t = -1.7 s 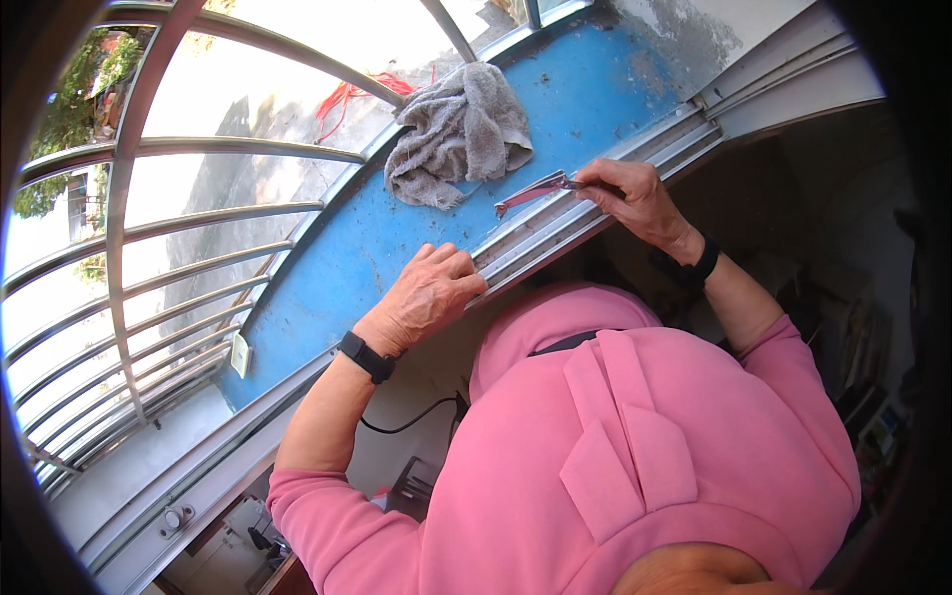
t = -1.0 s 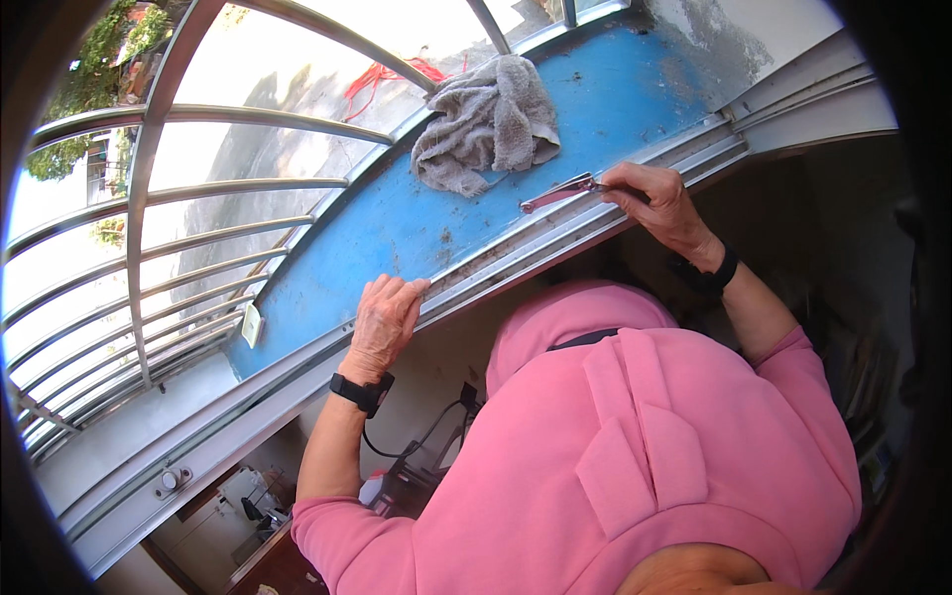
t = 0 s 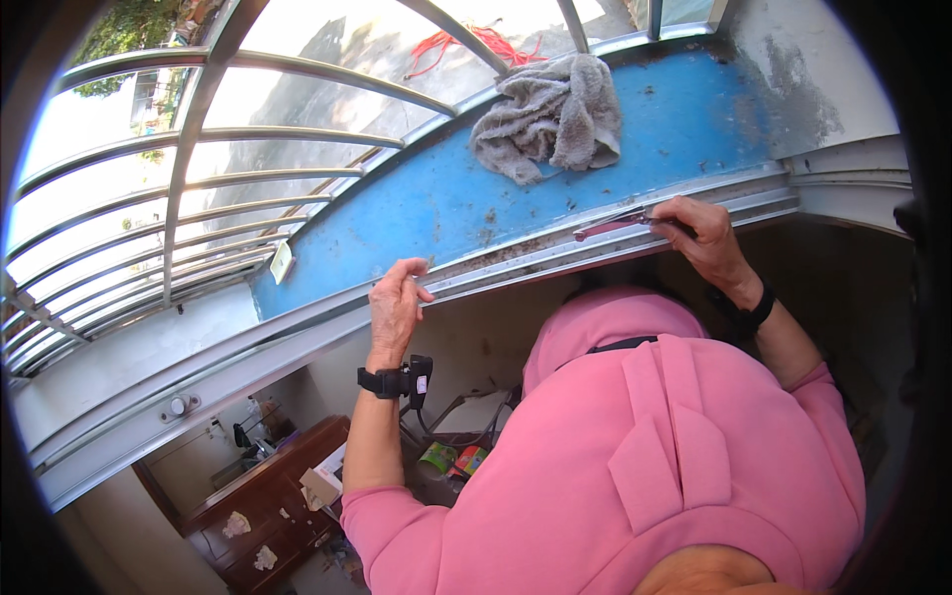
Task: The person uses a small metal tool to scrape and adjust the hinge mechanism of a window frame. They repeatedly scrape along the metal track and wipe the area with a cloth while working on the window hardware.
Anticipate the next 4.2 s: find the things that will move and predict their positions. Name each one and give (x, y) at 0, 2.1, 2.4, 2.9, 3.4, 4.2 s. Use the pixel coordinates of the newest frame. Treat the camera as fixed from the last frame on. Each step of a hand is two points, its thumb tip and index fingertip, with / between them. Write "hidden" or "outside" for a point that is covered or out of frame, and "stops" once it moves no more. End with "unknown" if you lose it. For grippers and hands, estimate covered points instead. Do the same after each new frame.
small metal tool: (631, 220) (619, 201) (613, 204) (626, 208) (627, 209) (618, 207)
left hand: (406, 283)/(421, 278) (418, 246)/(426, 236) (448, 269)/(447, 260) (490, 257)/(492, 245) (476, 254)/(484, 249) (511, 244)/(523, 237)
right hand: (659, 228)/(658, 218) (649, 205)/(647, 193) (644, 207)/(641, 197) (658, 212)/(655, 202) (659, 213)/(656, 202) (652, 216)/(649, 205)

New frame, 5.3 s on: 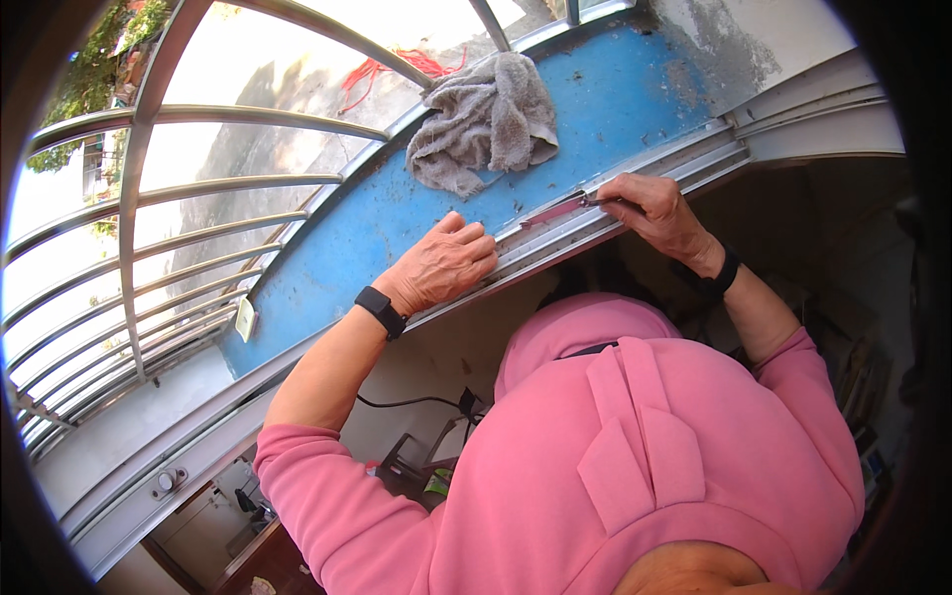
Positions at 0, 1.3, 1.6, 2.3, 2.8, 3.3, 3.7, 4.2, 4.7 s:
small metal tool: (573, 201) (576, 204) (580, 207) (578, 205) (576, 206) (571, 199) (613, 186) (744, 192) (808, 203)
gray terry cloth: (483, 125) (483, 125) (483, 125) (483, 125) (483, 125) (483, 125) (483, 125) (458, 72) outside
left hand: (477, 270)/(484, 262) (428, 233)/(432, 226) (466, 275)/(477, 269) (465, 281)/(482, 271) (468, 254)/(465, 250) (406, 241)/(406, 236) (494, 155)/(493, 96) (491, 57)/(479, 23) outside
right hand: (609, 209)/(605, 196) (612, 212)/(608, 199) (612, 214)/(608, 202) (610, 211)/(606, 198) (607, 213)/(604, 200) (603, 204)/(600, 190) (644, 203)/(641, 189) (760, 216)/(754, 209) (820, 234)/(813, 227)

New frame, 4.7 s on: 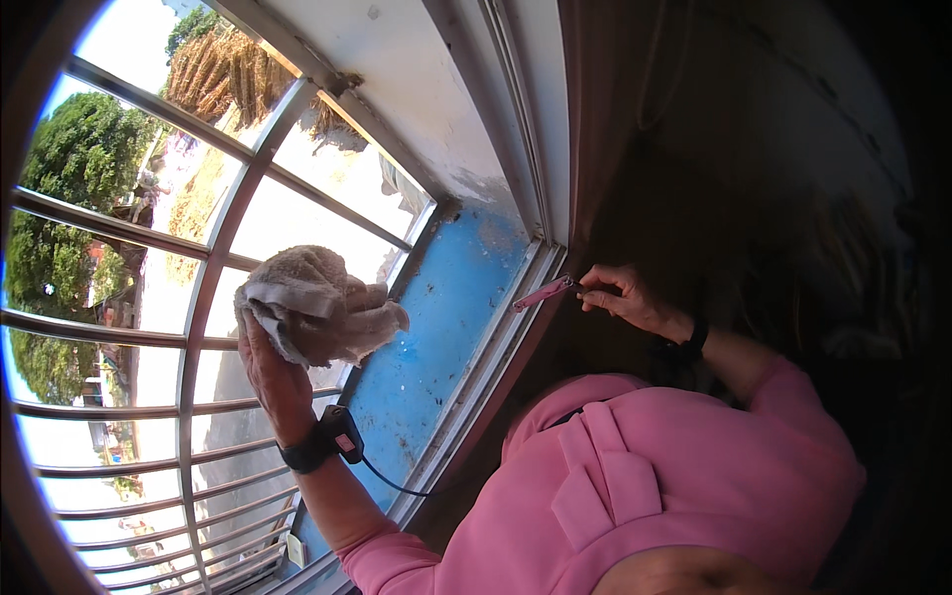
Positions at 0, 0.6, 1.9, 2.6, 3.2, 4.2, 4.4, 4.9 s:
small metal tool: (556, 286) (494, 356) (392, 574) (415, 585) outside outside outside outside
gray terry cloth: (314, 306) (268, 468) outside (493, 592) outside hidden hidden hidden
left hand: (268, 315)/(254, 287) (252, 522)/(247, 492) outside outside outside outside outside outside
right hand: (580, 295)/(577, 294) (520, 366)/(518, 363) (416, 579)/(411, 574) (428, 588)/(429, 583) outside outside outside (299, 581)/(300, 583)

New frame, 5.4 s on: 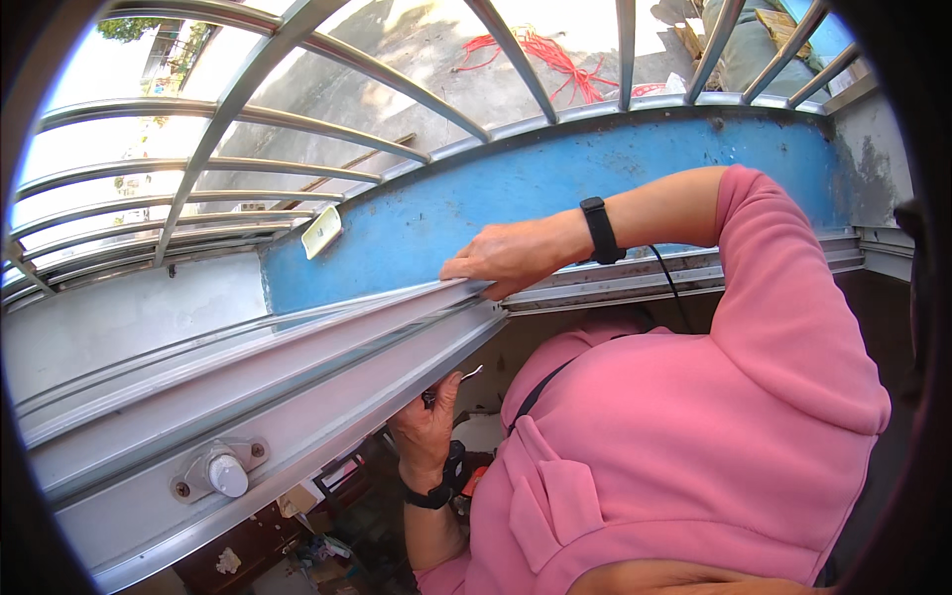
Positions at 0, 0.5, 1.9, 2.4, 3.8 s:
small metal tool: (451, 384) (452, 374) (479, 357) (525, 340) (600, 271)
left hand: (453, 371)/(433, 370) (447, 359)/(428, 351) (475, 365)/(472, 354) (525, 347)/(519, 347) (565, 338)/(565, 321)
right hand: (488, 295)/(458, 280) (489, 282)/(459, 267) (485, 266)/(457, 246) (553, 312)/(555, 315) (626, 275)/(600, 267)

